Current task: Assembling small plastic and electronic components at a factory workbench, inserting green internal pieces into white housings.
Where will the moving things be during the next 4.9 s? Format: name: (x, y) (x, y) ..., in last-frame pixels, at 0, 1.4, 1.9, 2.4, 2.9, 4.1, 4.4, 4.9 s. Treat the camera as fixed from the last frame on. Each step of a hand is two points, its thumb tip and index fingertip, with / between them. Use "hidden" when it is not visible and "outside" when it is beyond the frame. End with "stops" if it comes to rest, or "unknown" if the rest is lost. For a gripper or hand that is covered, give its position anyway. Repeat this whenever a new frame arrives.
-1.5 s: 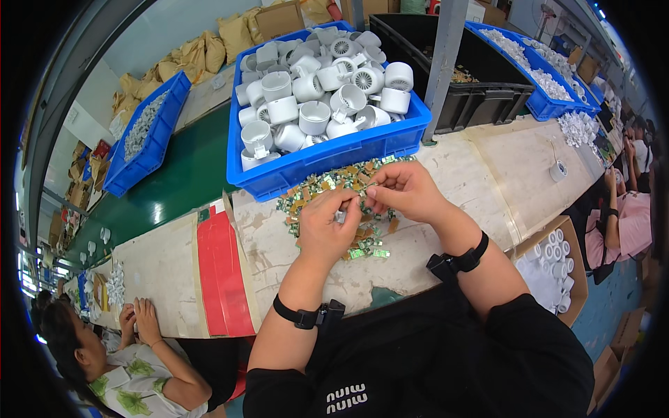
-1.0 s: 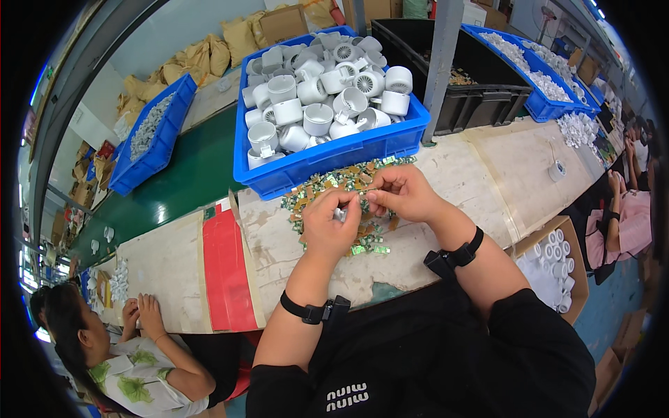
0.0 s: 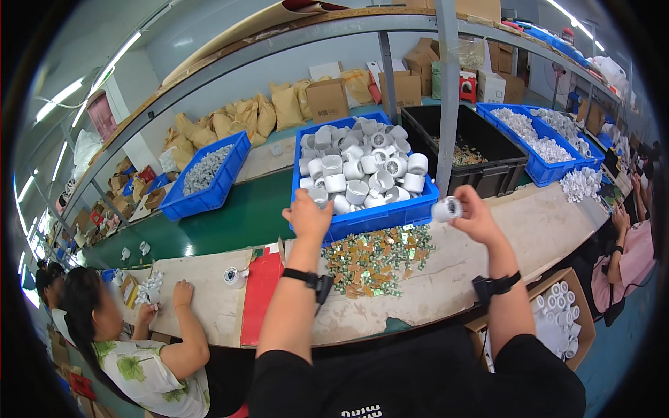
round white motor insert with wire: (447, 209) (383, 233) hidden hidden hidden hidden hidden hidden
white plastic fan housing: (318, 196) (381, 242) (376, 257) (364, 254) (370, 254) (373, 250) (373, 251) (374, 256)
left hand: (327, 205)/(303, 190) (390, 255)/(385, 224) (368, 235)/(378, 237) (352, 226)/(358, 223) (361, 230)/(363, 228) (383, 247)/(383, 244) (385, 249)/(385, 248) (388, 252)/(386, 255)
right hand: (450, 222)/(454, 198) (392, 254)/(387, 228) (381, 251)/(378, 234) (392, 269)/(391, 266) (397, 270)/(395, 264) (392, 241)/(393, 243) (393, 245)/(396, 247) (394, 251)/(399, 252)

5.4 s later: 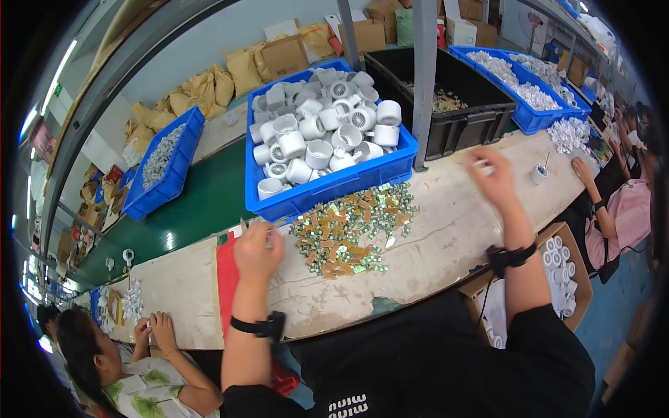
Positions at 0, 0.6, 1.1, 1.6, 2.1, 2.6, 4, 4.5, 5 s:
white plastic fan housing: (269, 240) (203, 262) (203, 262) (203, 262) (203, 262) (203, 262) (203, 262) (203, 262) hidden
round white motor insert with wire: (538, 173) (492, 168) (388, 155) (361, 212) (355, 218) hidden hidden hidden hidden
white plastic fan housing: (270, 188) (318, 174) (361, 162) (355, 218) (349, 220) (351, 218) (344, 232) stops
left hand: (273, 230)/(270, 230) (301, 181)/(300, 174) (369, 177)/(355, 147) (366, 227)/(352, 201) (362, 232)/(346, 201) (358, 215)/(326, 184) (353, 216)/(354, 210) (358, 220)/(357, 216) (362, 221)/(360, 221)
right hand: (467, 164)/(470, 156) (489, 164)/(499, 166) (393, 175)/(392, 139) (371, 222)/(359, 196) (372, 229)/(354, 204) (363, 244)/(345, 198) (367, 211)/(363, 206) (371, 217)/(369, 216) (370, 218)/(371, 221)

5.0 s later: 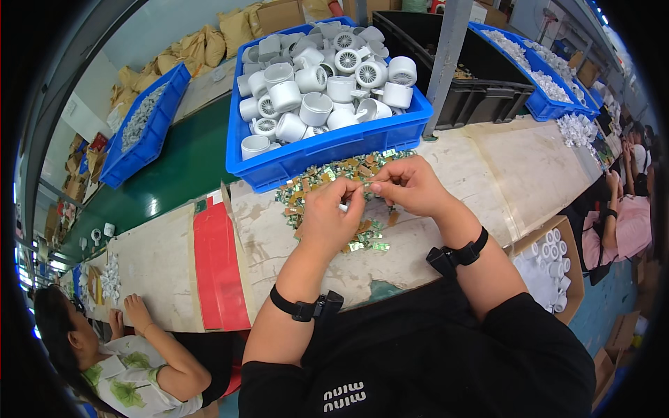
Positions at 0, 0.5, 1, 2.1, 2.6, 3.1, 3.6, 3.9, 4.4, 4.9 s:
white plastic fan housing: (343, 207) (327, 207) hidden (177, 258) stops
small green circuit board: (367, 187) (353, 182) hidden hidden hidden hidden hidden hidden hidden hidden
handful of white plastic housings: hidden hidden (559, 237) (553, 237) (497, 124) (325, 76) hidden hidden hidden hidden
handful of white plastic housings: hidden hidden hidden hidden hidden hidden hidden (530, 252) (546, 238) (557, 256)
left hand: (363, 191)/(360, 191) (343, 190)/(343, 187) (218, 220)/(213, 218) (262, 265)/(252, 246) (312, 278)/(302, 268) (309, 273)/(305, 273) (299, 279)/(295, 277) (296, 278)/(292, 274) (376, 340)/(379, 331) (409, 298)/(406, 295)
right hand: (372, 188)/(373, 192) (362, 190)/(356, 180) (554, 231)/(562, 225) (546, 244)/(562, 231) (493, 144)/(508, 89) (316, 104)/(319, 59) (545, 177)/(558, 160) (527, 260)/(536, 247) (534, 244)/(547, 235) (548, 259)/(564, 255)

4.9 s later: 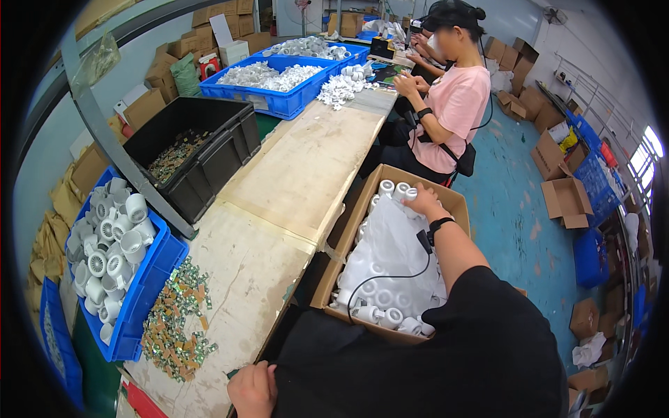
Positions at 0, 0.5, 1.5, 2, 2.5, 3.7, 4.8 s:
handful of white plastic housings: (411, 194) (418, 189) (413, 215) (418, 238) (109, 299) hidden hidden
left hand: (269, 364)/(262, 365) (254, 364)/(252, 371) (262, 361)/(259, 369) (271, 361)/(266, 370) (263, 357)/(259, 363) (255, 362)/(253, 370) (289, 363)/(285, 367)
right hand: (403, 206)/(417, 187) (414, 194)/(427, 181) (403, 223)/(411, 212) (416, 251)/(422, 238) (115, 315)/(100, 293) (432, 183)/(437, 176) (434, 240)/(446, 214)

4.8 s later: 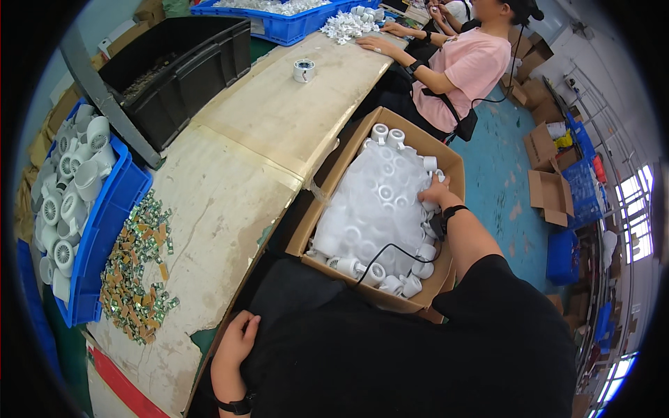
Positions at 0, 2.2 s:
handful of white plastic housings: (434, 186) (44, 153)
left hand: (260, 320)/(254, 324) (193, 336)/(192, 340)
right hand: (421, 198)/(435, 174) (71, 170)/(53, 135)

